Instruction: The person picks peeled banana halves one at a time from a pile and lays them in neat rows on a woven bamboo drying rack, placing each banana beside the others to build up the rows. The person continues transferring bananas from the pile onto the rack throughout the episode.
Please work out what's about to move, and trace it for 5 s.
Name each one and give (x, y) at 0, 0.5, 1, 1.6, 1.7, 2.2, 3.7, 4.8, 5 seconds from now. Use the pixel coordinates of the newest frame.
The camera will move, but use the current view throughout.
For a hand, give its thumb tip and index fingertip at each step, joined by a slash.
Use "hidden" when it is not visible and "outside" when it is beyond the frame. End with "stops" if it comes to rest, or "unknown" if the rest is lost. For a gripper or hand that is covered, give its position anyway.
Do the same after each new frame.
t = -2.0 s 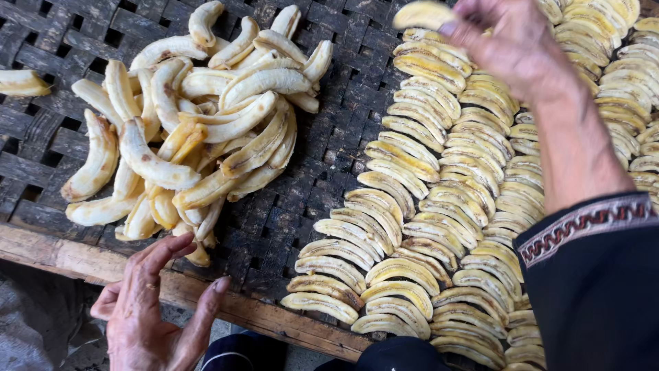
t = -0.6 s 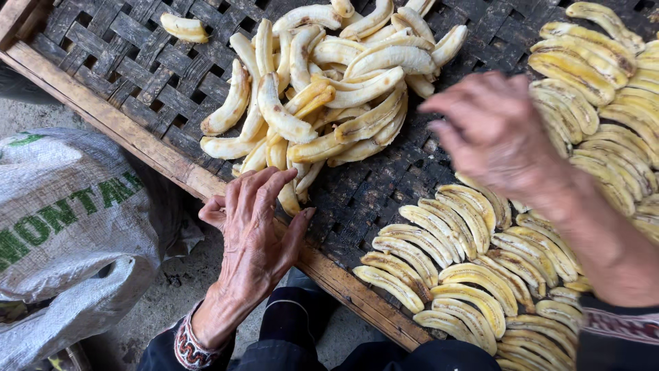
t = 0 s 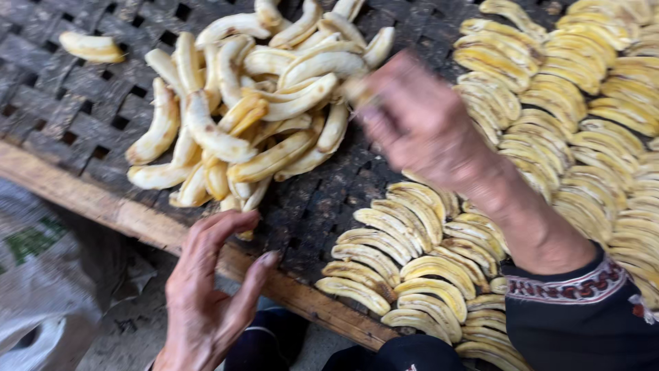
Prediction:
pale peeled banana piece: (321, 65) (321, 65) (321, 65) (329, 64) (355, 48) (298, 220) (332, 195) hidden hidden
pale peeled banana piece: (378, 47) (378, 47) (378, 47) (378, 47) (378, 47) (378, 47) (378, 47) (378, 47) (355, 65)
left hand: (272, 257)/(248, 216) (254, 269)/(231, 232) (256, 272)/(235, 236) (282, 273)/(261, 230) (289, 268)/(270, 222) (304, 229)/(317, 203) (321, 213)/(315, 168) (311, 235)/(289, 187) (321, 232)/(300, 185)

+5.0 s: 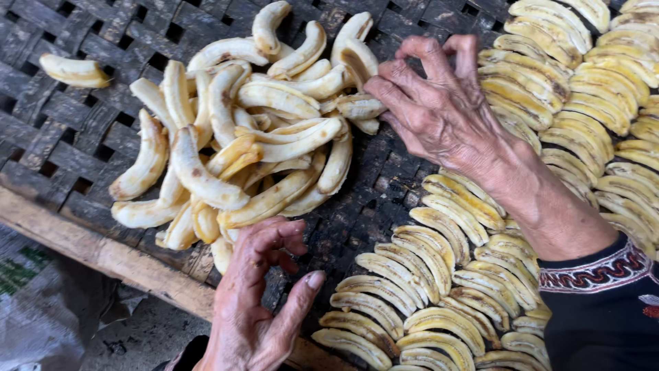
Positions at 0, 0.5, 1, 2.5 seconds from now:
pale peeled banana piece: (361, 106) (374, 150) (329, 236) (336, 250)
left hand: (318, 277)/(297, 226) (348, 260)/(338, 203) (326, 239)/(337, 226) (324, 266)/(329, 222)
right hand: (394, 112)/(379, 84) (383, 166)/(383, 142) (342, 247)/(343, 228) (478, 96)/(471, 91)

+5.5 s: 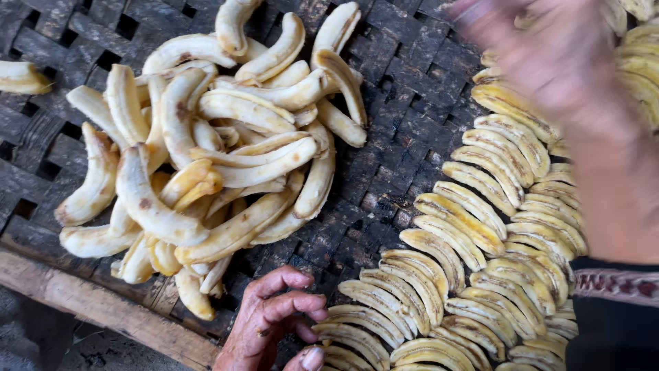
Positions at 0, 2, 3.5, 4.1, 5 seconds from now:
yellow split banana piece: hidden hidden (277, 171) (280, 268) (206, 290)
left hand: (319, 351)/(310, 309) outside (227, 352)/(206, 313) (237, 329)/(257, 281) (176, 332)/(181, 266)
right hand: (481, 29)/(478, 9) outside (277, 202)/(274, 173) (268, 334)/(268, 294) (323, 220)/(306, 195)

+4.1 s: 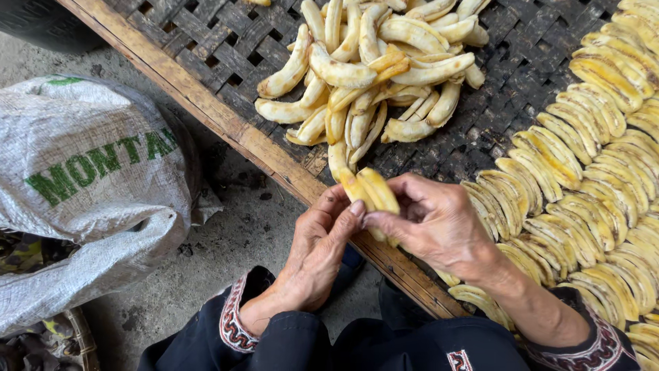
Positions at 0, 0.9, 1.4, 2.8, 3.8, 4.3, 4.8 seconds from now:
yellow split banana piece: (369, 194) (310, 195) (317, 200) (393, 181) stops
pale curved banana piece: (410, 130) (407, 130) (453, 102) (303, 184) (351, 206) (305, 181) (308, 182)
yellow-centered banana piece: (445, 105) (445, 105) (445, 105) (445, 105) (384, 198) (314, 191) (315, 195)
yellow banana half: hidden hidden hidden hidden hidden (432, 145) (395, 163)
left hand: (360, 204)/(368, 183) (317, 193)/(314, 157) (319, 190)/(328, 160) (315, 202)/(261, 141) (382, 223)/(374, 184) (330, 193)/(314, 161) (325, 198)/(306, 166)
right hand: (375, 219)/(376, 192) (423, 150)/(420, 123) (447, 128)/(449, 112) (438, 157)/(445, 143) (398, 215)/(396, 171) (454, 152)/(461, 140) (437, 180)/(427, 174)

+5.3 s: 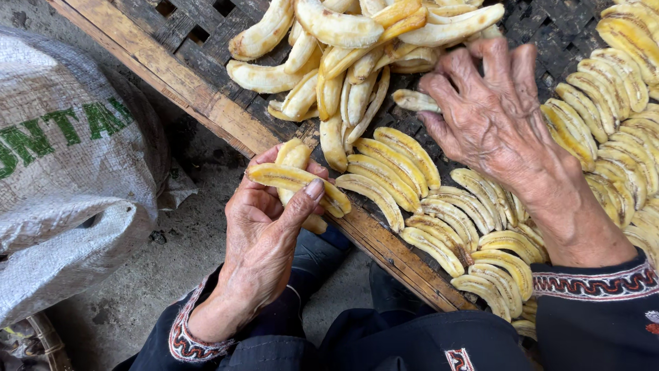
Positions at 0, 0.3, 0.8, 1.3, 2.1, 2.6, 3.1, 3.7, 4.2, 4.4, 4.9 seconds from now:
pale curved banana piece: (292, 164) (290, 161) (277, 159) (282, 166) (340, 198) hidden hidden (301, 162) (307, 165) (339, 165) (348, 197)
yellow-centered banana piece: (300, 181) (299, 180) (284, 177) (289, 184) (349, 188) (298, 195) (312, 196) (301, 192) (311, 193) (345, 194) (395, 161)
slender split banana: (416, 100) (447, 101) hidden hidden hidden hidden hidden hidden hidden hidden hidden
peeled banana piece: hidden hidden (489, 33) (506, 33) (393, 179) (430, 126) (429, 142) stops
pale banana half: hidden hidden hidden hidden hidden (337, 195) (351, 199) (453, 108) (442, 133) stops
left hand: (314, 186)/(290, 146) (311, 184)/(288, 145) (291, 182)/(279, 145) (296, 188)/(282, 153) (374, 200)/(359, 160) (327, 189)/(318, 149) (345, 193)/(328, 153) (315, 181)/(308, 144) (325, 198)/(310, 143) (355, 196)/(337, 137) (344, 185)/(348, 140)
right hand: (430, 118)/(427, 91) (437, 112)/(450, 97) (498, 29)/(499, 30) (508, 46)/(513, 31) (421, 198)/(412, 181) (439, 131)/(436, 111) (410, 175)/(400, 144) (466, 96)/(473, 87) (451, 131)/(451, 121) (394, 189)/(393, 158) (429, 172)/(425, 153)

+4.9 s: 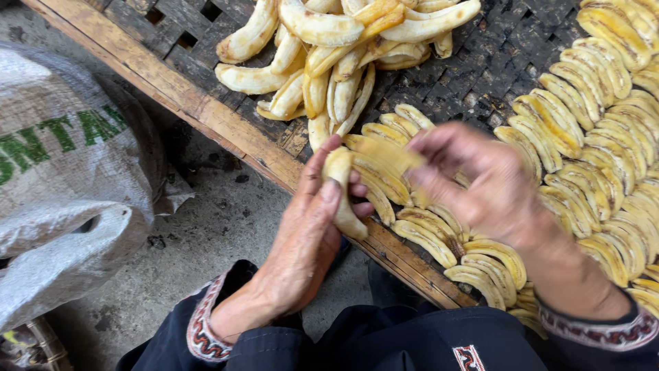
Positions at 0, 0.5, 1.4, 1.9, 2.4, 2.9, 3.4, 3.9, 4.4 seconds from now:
pale curved banana piece: (339, 193) (324, 188) (350, 192) (331, 194) (334, 200) (334, 195) (389, 196) (479, 83) (463, 89)
yellow-centered banana piece: (386, 157) (430, 116) (436, 116) stops
pale banana half: hidden hidden (441, 116) (459, 95) (450, 106) (441, 100) (451, 110) stops
left hand: (333, 180)/(339, 138) (315, 179)/(317, 134) (339, 181)/(345, 144) (317, 181)/(324, 146) (320, 185)/(330, 154) (328, 190)/(322, 141) (372, 218)/(330, 118) (354, 214)/(302, 122) (346, 210)/(320, 140)
right hand: (419, 166)/(414, 147) (440, 124)/(447, 109) (436, 144)/(439, 86) (450, 94)/(450, 73) (446, 93)/(442, 81) (445, 100)/(443, 83) (412, 177)/(403, 161) (513, 87)/(517, 84) (488, 106)/(492, 88)

